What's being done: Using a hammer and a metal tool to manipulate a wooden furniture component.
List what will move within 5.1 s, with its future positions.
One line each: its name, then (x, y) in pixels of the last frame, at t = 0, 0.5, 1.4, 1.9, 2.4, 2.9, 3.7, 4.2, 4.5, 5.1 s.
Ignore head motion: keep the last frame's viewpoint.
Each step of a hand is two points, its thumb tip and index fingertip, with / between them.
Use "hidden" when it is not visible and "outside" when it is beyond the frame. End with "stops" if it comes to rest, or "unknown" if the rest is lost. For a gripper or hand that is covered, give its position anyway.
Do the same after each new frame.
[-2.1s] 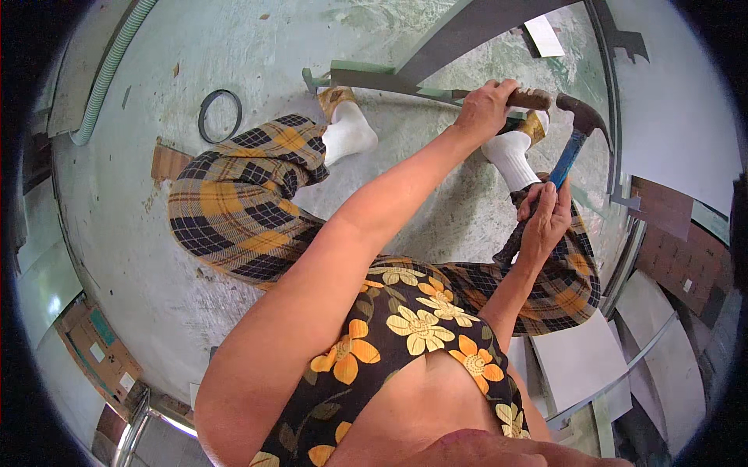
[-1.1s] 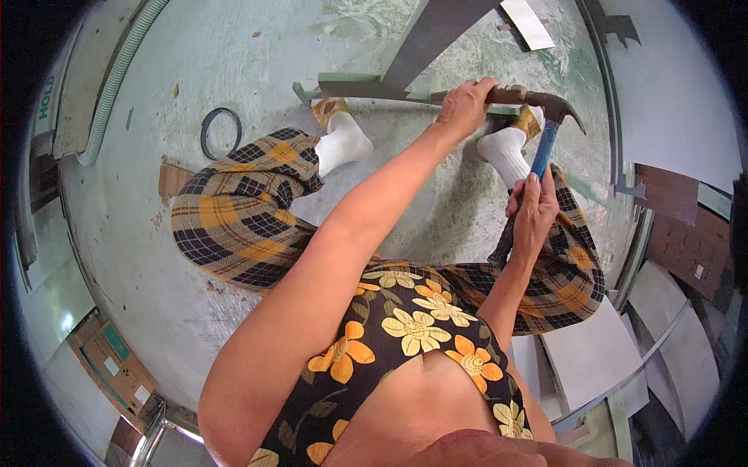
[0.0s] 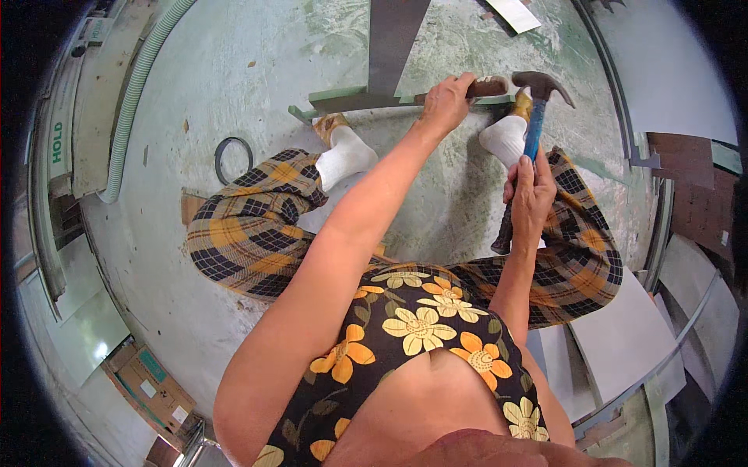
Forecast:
blue-handled claw hammer: (531, 148) (522, 151) (510, 154) (547, 152) (529, 147) (513, 144) (534, 152) (534, 160) (523, 173) (523, 168)
wooden-handled chisel: (460, 91) (458, 97) (451, 103) (435, 76) (397, 65) (410, 77) (454, 108) (455, 104) stops
left hand: (468, 98)/(472, 79) (468, 104)/(475, 88) (457, 106)/(468, 91) (444, 85)/(446, 60) (421, 72)/(408, 50) (424, 87)/(420, 67) (456, 119)/(476, 103) (458, 113)/(474, 97) (455, 110)/(469, 92) (458, 109)/(469, 91)
right hand: (523, 156)/(527, 135) (518, 157)/(523, 137) (506, 155)/(511, 136) (539, 163)/(545, 139) (522, 163)/(535, 134) (501, 161)/(517, 129) (525, 163)/(532, 141) (526, 167)/(532, 149) (526, 172)/(521, 157) (524, 166)/(517, 158)

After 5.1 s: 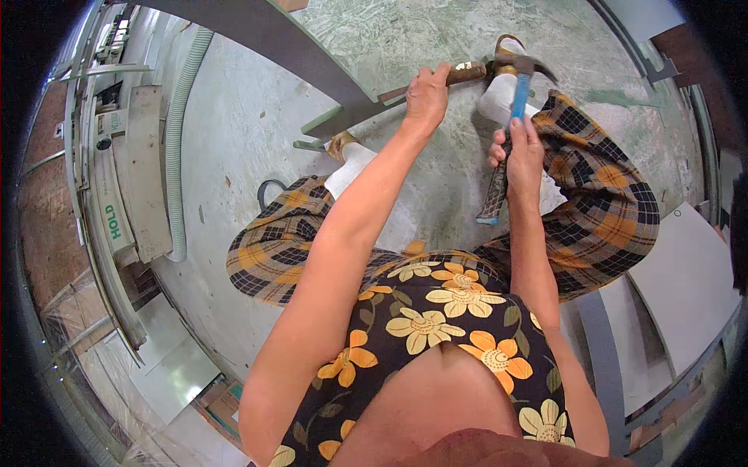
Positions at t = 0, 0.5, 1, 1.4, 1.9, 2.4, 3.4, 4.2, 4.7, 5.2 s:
blue-handled claw hammer: (515, 123) (503, 123) (493, 122) (533, 105) (527, 104) (521, 95) (508, 82) (505, 86) (530, 97) (536, 97)
wooden-handled chisel: (434, 82) (429, 84) (429, 85) (401, 45) (438, 59) (431, 54) (441, 56) (458, 57) (482, 63) (475, 65)
left hand: (443, 89)/(444, 68) (440, 88)/(442, 67) (440, 90)/(442, 69) (419, 51)/(405, 33) (456, 60)/(440, 47) (449, 55)/(431, 40) (460, 57)/(444, 40) (472, 63)/(465, 44) (491, 66)/(487, 49) (483, 67)/(483, 53)
right hand: (514, 120)/(505, 115) (501, 121)/(492, 116) (494, 120)/(485, 114) (525, 112)/(518, 98) (520, 112)/(518, 95) (513, 106)/(517, 83) (500, 95)/(506, 67) (498, 97)/(503, 70) (521, 105)/(523, 85) (536, 102)/(532, 90)

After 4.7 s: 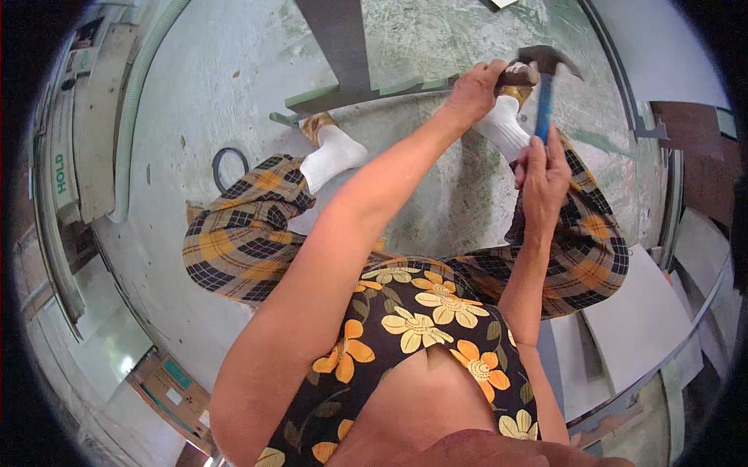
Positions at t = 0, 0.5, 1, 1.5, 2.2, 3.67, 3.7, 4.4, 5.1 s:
blue-handled claw hammer: (541, 133) (544, 134) (549, 130) (544, 130) (538, 132) (530, 131) (531, 129) (506, 121) (491, 119)
wooden-handled chisel: (491, 79) (483, 79) (479, 76) (480, 78) (475, 82) (424, 62) (423, 62) (431, 61) (426, 72)
left hand: (499, 85)/(501, 68) (491, 83)/(495, 71) (489, 78)/(491, 65) (488, 82)/(492, 70) (482, 84)/(488, 74) (439, 70)/(431, 57) (439, 71)/(431, 57) (440, 73)/(441, 52) (436, 81)/(438, 59)
right hand: (531, 139)/(536, 119) (545, 139)/(541, 125) (542, 135)/(540, 118) (536, 136)/(535, 119) (528, 134)/(532, 117) (524, 137)/(535, 112) (525, 138)/(536, 111) (501, 135)/(508, 109) (485, 129)/(498, 103)

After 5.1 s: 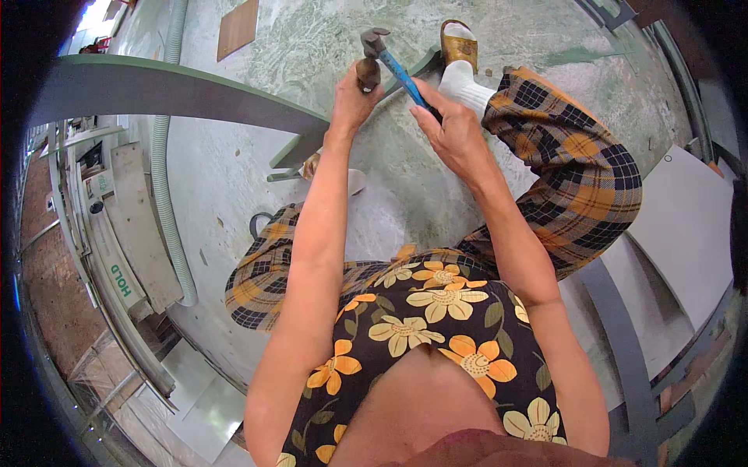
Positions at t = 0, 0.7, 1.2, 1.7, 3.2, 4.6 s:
blue-handled claw hammer: (416, 96) (453, 75) (523, 61) (474, 76) (450, 58) (456, 59)
wooden-handled chisel: (367, 82) (369, 69) (423, 27) (378, 35) (396, 39) (408, 47)
left hand: (380, 85)/(370, 65) (386, 72)/(369, 53) (445, 29)/(425, 12) (397, 37)/(380, 30) (413, 44)/(394, 29) (422, 54)/(408, 35)
right hand: (415, 108)/(416, 78) (448, 90)/(449, 63) (514, 66)/(518, 44) (469, 89)/(472, 66) (446, 71)/(447, 40) (450, 74)/(453, 50)

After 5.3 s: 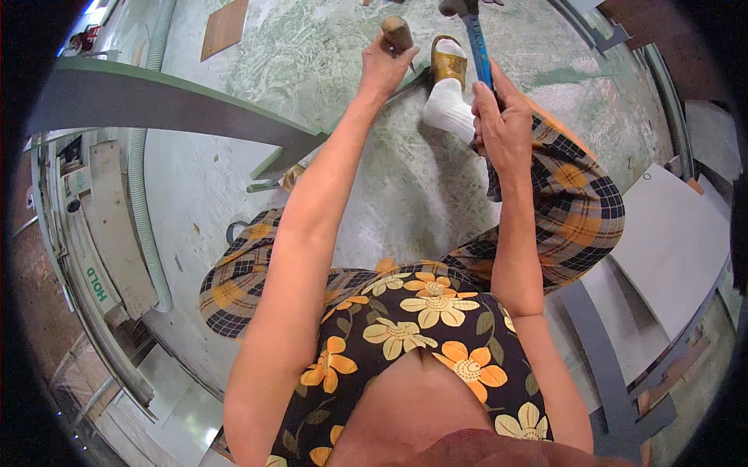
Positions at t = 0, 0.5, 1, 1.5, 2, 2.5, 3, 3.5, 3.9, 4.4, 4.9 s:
blue-handled claw hammer: (484, 75) (488, 75) (466, 73) (465, 76) (472, 75) (474, 71) (477, 81) (478, 85) (492, 79) (480, 78) (509, 71)
wooden-handled chisel: (400, 44) (414, 41) (417, 39) (423, 47) (429, 50) (430, 52) (435, 56) (436, 58) (436, 53) (437, 54) (408, 26)
left hand: (421, 51)/(404, 40) (434, 47)/(415, 31) (436, 48)/(421, 30) (437, 56)/(424, 38) (436, 56)/(429, 41) (436, 59)/(434, 40) (442, 69)/(440, 47) (443, 71)/(439, 49) (437, 65)/(435, 47) (444, 69)/(436, 47) (425, 28)/(403, 12)
right hand: (479, 85)/(481, 59) (481, 86)/(485, 61) (463, 87)/(470, 57) (458, 91)/(464, 63) (465, 88)/(472, 65) (464, 82)/(472, 57) (472, 87)/(477, 65) (473, 89)/(477, 68) (482, 85)/(486, 65) (474, 83)/(479, 63) (499, 74)/(506, 50)

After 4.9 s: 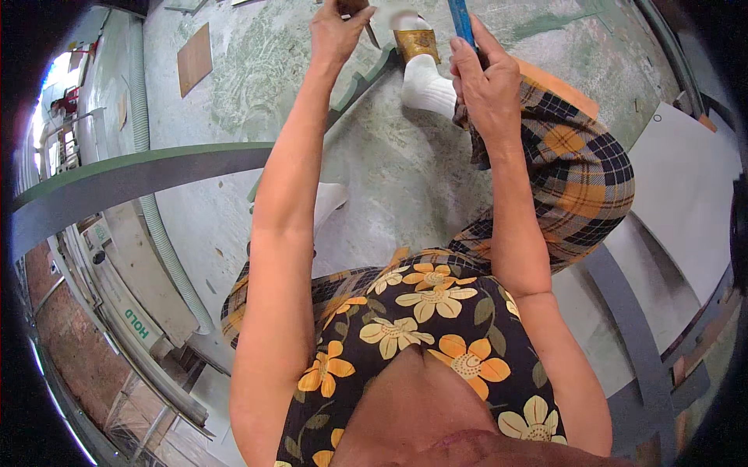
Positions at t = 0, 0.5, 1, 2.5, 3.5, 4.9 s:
blue-handled claw hammer: (465, 35) (455, 38) (452, 40) (405, 86) (382, 124) (350, 134)
wooden-handled chisel: (358, 14) (381, 14) (393, 20) (261, 97) (298, 108) (307, 103)
left hand: (374, 11)/(349, 1) (397, 16)/(378, 14) (403, 22)/(390, 9) (291, 93)/(271, 85) (315, 107)/(299, 97) (323, 103)/(303, 88)
right hand: (453, 42)/(456, 12) (444, 49)/(450, 20) (443, 48)/(450, 21) (403, 102)/(397, 74) (381, 142)/(374, 115) (355, 157)/(341, 119)

